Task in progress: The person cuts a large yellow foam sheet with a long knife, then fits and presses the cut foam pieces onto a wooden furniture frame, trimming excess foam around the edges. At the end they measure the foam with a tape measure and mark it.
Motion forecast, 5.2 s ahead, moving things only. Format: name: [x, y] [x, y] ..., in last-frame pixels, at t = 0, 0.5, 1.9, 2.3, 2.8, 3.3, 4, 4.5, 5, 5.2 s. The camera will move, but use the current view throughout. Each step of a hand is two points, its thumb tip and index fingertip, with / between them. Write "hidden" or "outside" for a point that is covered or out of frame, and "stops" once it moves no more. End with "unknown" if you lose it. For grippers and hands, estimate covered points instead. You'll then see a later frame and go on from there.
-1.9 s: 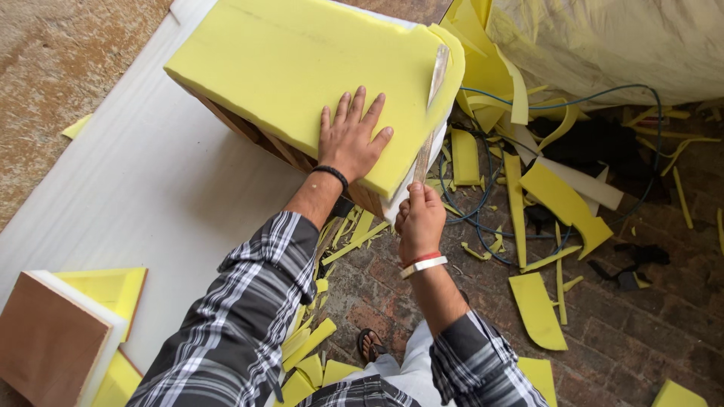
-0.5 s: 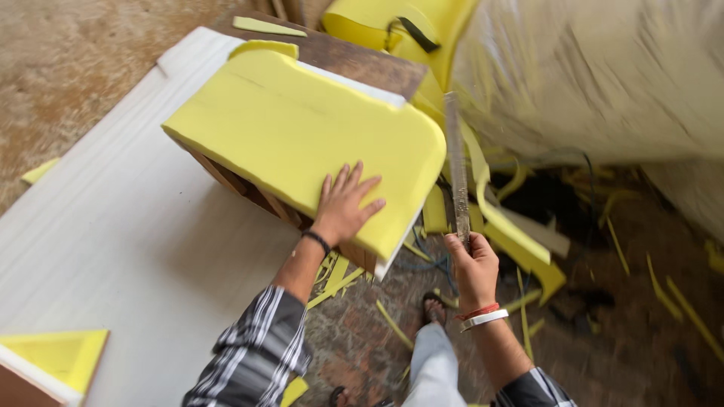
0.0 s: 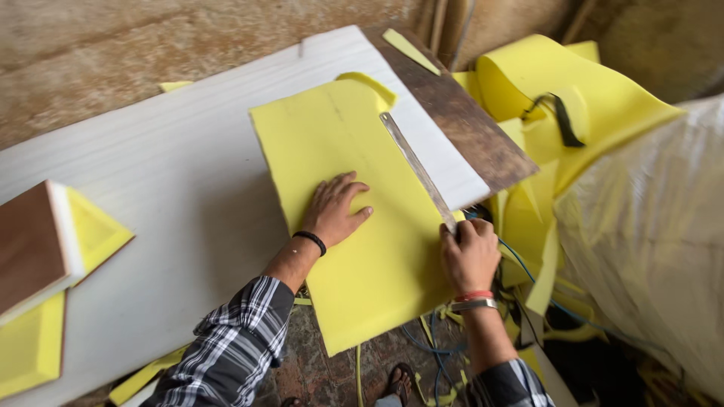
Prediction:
long steel cutting blade: [419, 172] hidden [548, 266] [423, 102] [417, 195] [461, 235] [468, 224] [451, 221] [410, 251] [396, 261]
wooden furniture frame covered in yellow foam: [356, 215] [356, 215] [368, 217] [304, 194] [320, 220] stops
curved yellow foam offcut: [371, 87] [356, 79] hidden hidden hidden hidden hidden hidden hidden hidden
left hand: [370, 211]/[363, 187] [357, 210]/[347, 186] [301, 184]/[303, 180] [280, 244]/[275, 234] [368, 300]/[362, 288] [413, 228]/[425, 198] [415, 228]/[429, 199] [419, 226]/[432, 197] [330, 259]/[349, 229] [332, 262]/[350, 231]
right hand: [447, 224]/[459, 226] [378, 94]/[368, 96] [500, 275]/[486, 258] [430, 139]/[422, 136] [440, 262]/[429, 262] [423, 281]/[424, 270] [421, 265]/[412, 268] [397, 276]/[390, 278] [360, 294]/[354, 295] [351, 300]/[346, 300]

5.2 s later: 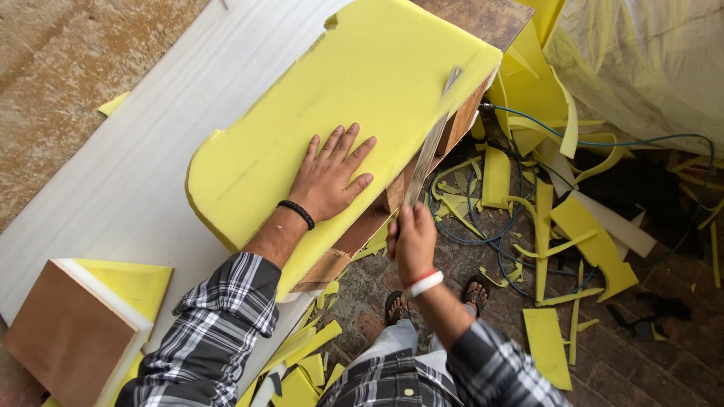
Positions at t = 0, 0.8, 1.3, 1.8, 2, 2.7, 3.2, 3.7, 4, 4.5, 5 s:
long steel cutting blade: [430, 145] [388, 180] [376, 191] [367, 193] [337, 257] [316, 275] [321, 276] [477, 274] [480, 220] [324, 93] [200, 143]
left hand: [370, 177]/[371, 139] [321, 203]/[310, 164] [338, 198]/[330, 159] [351, 190]/[345, 156] [353, 189]/[349, 156] [324, 170]/[339, 143] [275, 159]/[309, 136] [313, 178]/[305, 143] [322, 192]/[302, 154] [340, 222]/[298, 173] [309, 217]/[246, 181]
right hand: [405, 204]/[399, 208] [367, 238]/[363, 242] [352, 246]/[347, 253] [337, 267]/[330, 276] [319, 299]/[314, 303] [294, 330]/[290, 334] [317, 349]/[313, 348] [454, 343]/[444, 342] [470, 302]/[460, 300] [368, 174]/[368, 169] [290, 157]/[287, 154]

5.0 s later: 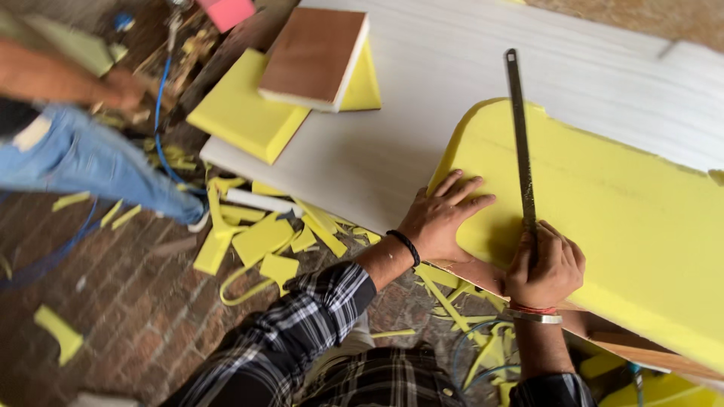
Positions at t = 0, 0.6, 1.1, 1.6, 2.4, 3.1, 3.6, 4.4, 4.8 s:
long steel cutting blade: [521, 147] [352, 158] [300, 147] [395, 94] [644, 248] outside outside [574, 325] [613, 310]
beveled yellow foam pad with center line: [362, 85] [362, 85] [362, 85] [364, 90] [507, 125] [704, 308] [663, 283] [624, 270] [623, 265]
left hand: [470, 263]/[492, 197] [341, 257]/[331, 228] [238, 237]/[245, 246] [262, 177]/[266, 183] [352, 196]/[360, 195] [533, 354]/[551, 339] [511, 329]/[553, 271] [523, 329]/[562, 272] [527, 325]/[574, 276]
right hand: [532, 235]/[535, 232] [363, 233]/[361, 222] [291, 211]/[289, 210] [363, 108]/[361, 122] [520, 193]/[514, 189] outside/[674, 405] outside [603, 401]/[673, 343] [625, 396]/[682, 343]

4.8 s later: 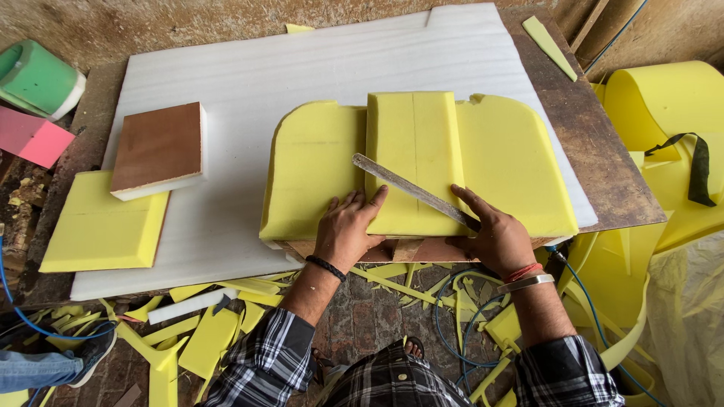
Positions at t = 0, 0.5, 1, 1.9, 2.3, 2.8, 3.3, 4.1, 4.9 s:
long steel cutting blade: [415, 192] [415, 188] [414, 185] [322, 171] [177, 228] [115, 192] [109, 215] [139, 236] [139, 236]
beveled yellow foam pad with center line: [414, 162] [411, 164] [411, 165] [314, 335] stops
blue tape measure: outside outside outside outside outside outside outside outside [38, 396]
left hand: [384, 239]/[383, 185] [385, 238]/[384, 186] [386, 238]/[383, 186] [270, 274]/[264, 255] [160, 315]/[162, 306] [111, 289]/[114, 280] [50, 259]/[49, 254] outside outside/[106, 380]
right hand: [453, 242]/[456, 187] [458, 245]/[456, 188] [455, 240]/[456, 190] [356, 232]/[363, 220] [231, 270]/[228, 241] [177, 230]/[162, 215] [144, 235]/[137, 218] [62, 267]/[70, 256] [131, 389]/[175, 360]

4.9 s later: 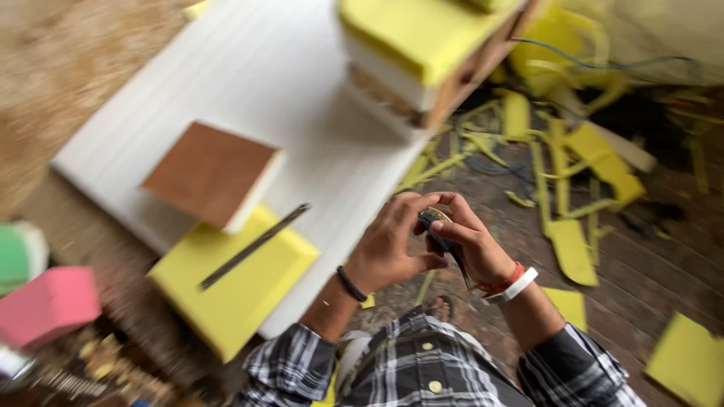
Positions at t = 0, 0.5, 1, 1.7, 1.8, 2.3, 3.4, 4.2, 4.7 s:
blue tape measure: [430, 224] outside outside outside outside [722, 307] outside outside outside
left hand: [440, 259]/[435, 207] [659, 285]/[661, 270] [645, 247]/[647, 230] [648, 226]/[647, 212] [653, 230]/[654, 215] [661, 244]/[663, 232] [624, 135]/[616, 126] outside outside
right hand: [438, 227]/[429, 204] [681, 305]/[678, 279] [659, 294]/[648, 290] [669, 276]/[661, 278] [671, 280]/[662, 281] [671, 294]/[659, 296] [675, 183]/[672, 183] outside outside

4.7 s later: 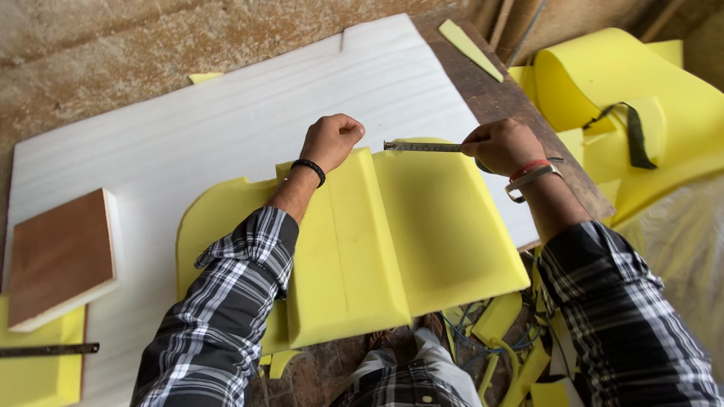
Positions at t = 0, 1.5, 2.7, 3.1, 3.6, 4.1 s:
blue tape measure: [489, 159] [448, 153] [446, 154] [447, 154] [448, 153] [368, 115]
left hand: [361, 130]/[358, 132] [353, 162]/[345, 175] [356, 167]/[350, 175] [356, 166]/[353, 172] [357, 164]/[356, 169] [322, 118]/[327, 117]
right hand: [466, 148]/[467, 147] [424, 153]/[426, 155] [422, 155]/[424, 157] [423, 153]/[425, 156] [425, 153]/[427, 155] [354, 94]/[351, 101]

